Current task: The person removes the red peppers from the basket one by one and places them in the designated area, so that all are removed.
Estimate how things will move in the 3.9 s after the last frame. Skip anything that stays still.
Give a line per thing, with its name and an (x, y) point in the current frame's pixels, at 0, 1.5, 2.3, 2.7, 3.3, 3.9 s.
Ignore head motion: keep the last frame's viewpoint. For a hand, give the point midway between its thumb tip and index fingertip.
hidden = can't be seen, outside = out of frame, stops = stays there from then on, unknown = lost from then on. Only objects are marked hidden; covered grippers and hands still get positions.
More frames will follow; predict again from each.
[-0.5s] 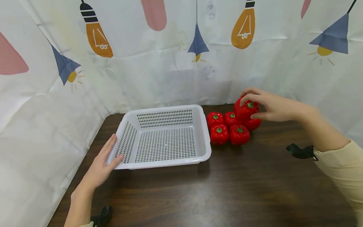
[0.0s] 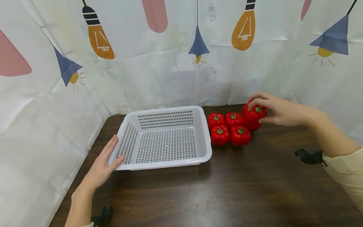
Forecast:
red bell pepper: (255, 113) (265, 134) (263, 135) (261, 134) stops
right hand: (250, 118) (260, 138) (258, 138) stops

